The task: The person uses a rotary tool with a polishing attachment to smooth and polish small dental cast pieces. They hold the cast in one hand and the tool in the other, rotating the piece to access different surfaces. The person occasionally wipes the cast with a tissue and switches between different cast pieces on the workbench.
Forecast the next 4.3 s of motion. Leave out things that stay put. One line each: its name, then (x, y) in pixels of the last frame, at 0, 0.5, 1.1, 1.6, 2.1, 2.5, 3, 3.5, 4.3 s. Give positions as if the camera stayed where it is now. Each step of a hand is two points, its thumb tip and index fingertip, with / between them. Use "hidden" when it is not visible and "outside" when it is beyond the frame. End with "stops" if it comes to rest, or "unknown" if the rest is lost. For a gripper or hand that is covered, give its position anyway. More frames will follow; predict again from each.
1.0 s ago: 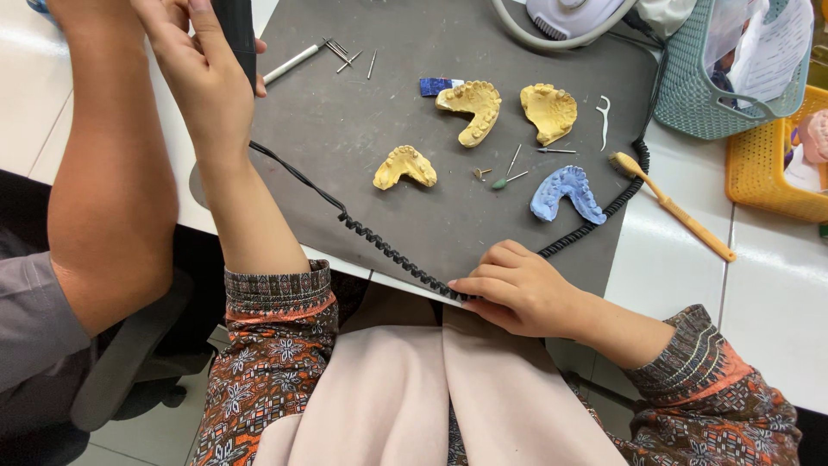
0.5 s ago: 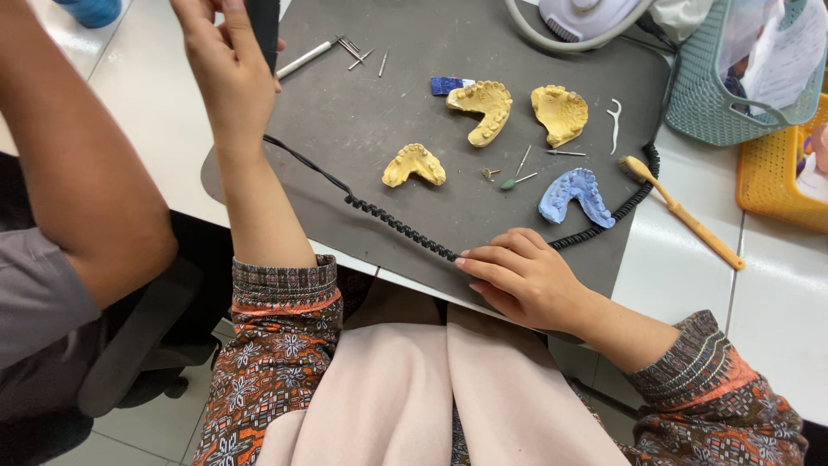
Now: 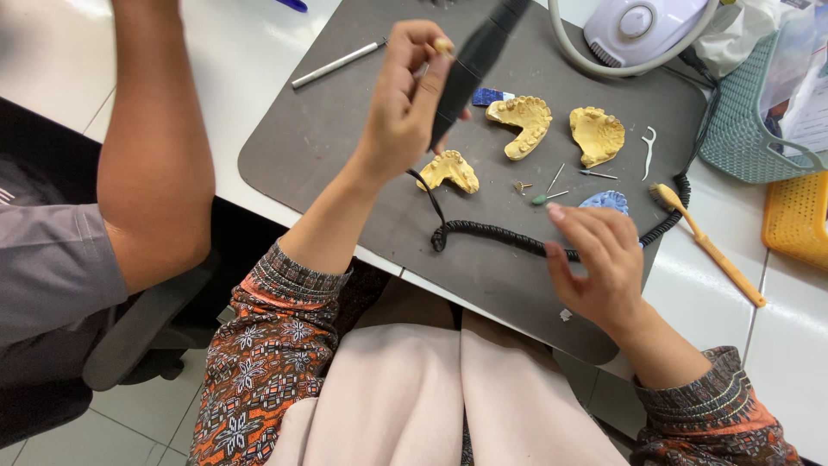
black rotary polishing handpiece: (474, 62) (585, 207) (613, 350) (589, 341) (590, 335) stops
small tooth-coloured dental piece: (442, 45) (532, 211) (519, 234) (520, 242) stops
left hand: (444, 62)/(445, 48) (526, 220)/(535, 201) (509, 244)/(519, 226) (512, 254)/(521, 237) (514, 252)/(523, 234) stops
right hand: (552, 238)/(555, 211) (569, 205)/(569, 192) (581, 357)/(613, 303) (547, 335)/(574, 292) (548, 328)/(573, 289) (544, 335)/(569, 293) (543, 329)/(568, 290) stops

